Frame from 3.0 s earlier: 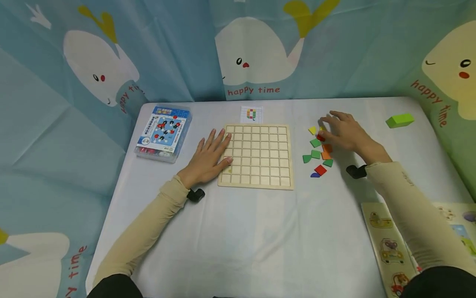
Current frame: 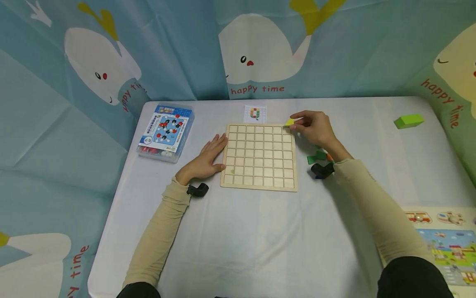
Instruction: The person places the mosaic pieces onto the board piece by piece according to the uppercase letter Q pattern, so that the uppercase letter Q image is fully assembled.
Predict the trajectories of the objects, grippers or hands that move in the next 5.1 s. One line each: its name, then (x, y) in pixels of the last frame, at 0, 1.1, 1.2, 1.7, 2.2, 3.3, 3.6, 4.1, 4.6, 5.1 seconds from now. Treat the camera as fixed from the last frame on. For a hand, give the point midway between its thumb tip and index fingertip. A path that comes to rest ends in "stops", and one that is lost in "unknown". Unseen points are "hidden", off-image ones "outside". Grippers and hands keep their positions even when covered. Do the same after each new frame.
yellow quarter-circle mosaic piece: (289, 123) (252, 133) (251, 134) stops
right hand: (301, 122) (263, 133) (262, 134) (260, 137) (261, 137) (279, 129) (306, 126) (334, 133) (335, 136) (336, 138)

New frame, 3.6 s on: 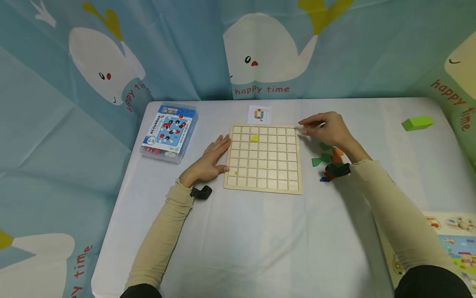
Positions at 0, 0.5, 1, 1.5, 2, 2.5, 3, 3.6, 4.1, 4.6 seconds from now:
red square mosaic piece: (332, 139) (332, 139) (332, 139) (332, 139) (331, 140) (331, 141) (325, 133) (301, 131) (288, 133) (275, 132)
right hand: (311, 127) (340, 134) (341, 138) (341, 140) (342, 141) (342, 140) (333, 131) (312, 130) (299, 132) (287, 133)

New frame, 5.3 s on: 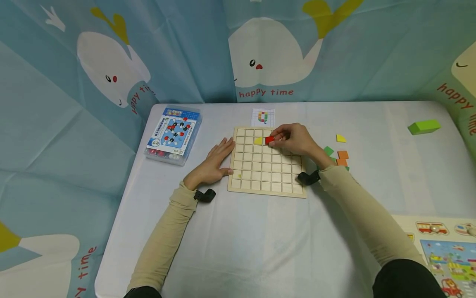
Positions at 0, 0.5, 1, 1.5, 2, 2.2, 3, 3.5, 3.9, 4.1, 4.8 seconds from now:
yellow quarter-circle mosaic piece: (341, 138) (341, 138) (341, 138) (341, 138) (341, 138) (341, 138) (341, 137) (339, 137) (337, 135) (336, 133) (321, 129)
right hand: (281, 141) (280, 142) (280, 142) (279, 142) (307, 128) (326, 126) (350, 138) (348, 138) (345, 137) (345, 134) (329, 131)

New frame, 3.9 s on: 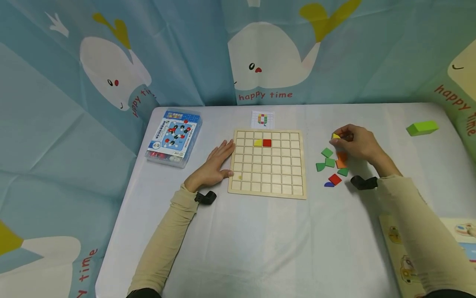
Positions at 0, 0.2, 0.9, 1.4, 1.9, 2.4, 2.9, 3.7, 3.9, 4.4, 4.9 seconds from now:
yellow quarter-circle mosaic piece: (336, 137) (335, 135) (320, 131) (300, 134) (287, 137) (279, 141) stops
right hand: (344, 138) (344, 136) (328, 132) (308, 135) (294, 138) (287, 142) (285, 144) (286, 144) (286, 144) (287, 143) (317, 138)

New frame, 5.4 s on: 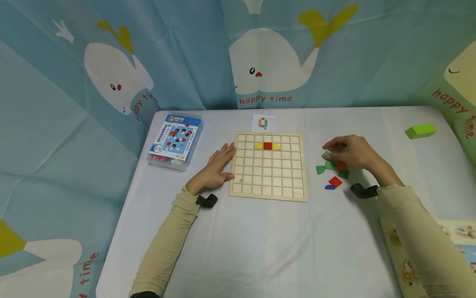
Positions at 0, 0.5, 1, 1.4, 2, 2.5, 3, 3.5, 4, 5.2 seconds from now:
green square mosaic piece: (326, 155) (327, 155) (328, 154) (327, 148) (311, 145) (295, 148) (280, 152) (278, 154) stops
right hand: (335, 153) (335, 156) (337, 154) (336, 149) (321, 145) (306, 148) (291, 152) stops

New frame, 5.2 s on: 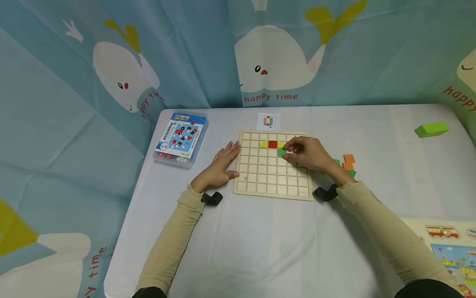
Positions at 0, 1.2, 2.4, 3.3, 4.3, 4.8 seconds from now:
green square mosaic piece: (337, 161) (336, 161) (332, 151) (306, 147) (286, 156) (284, 160)
right hand: (294, 154) (346, 161) (342, 152) (315, 147) (298, 158) (296, 162)

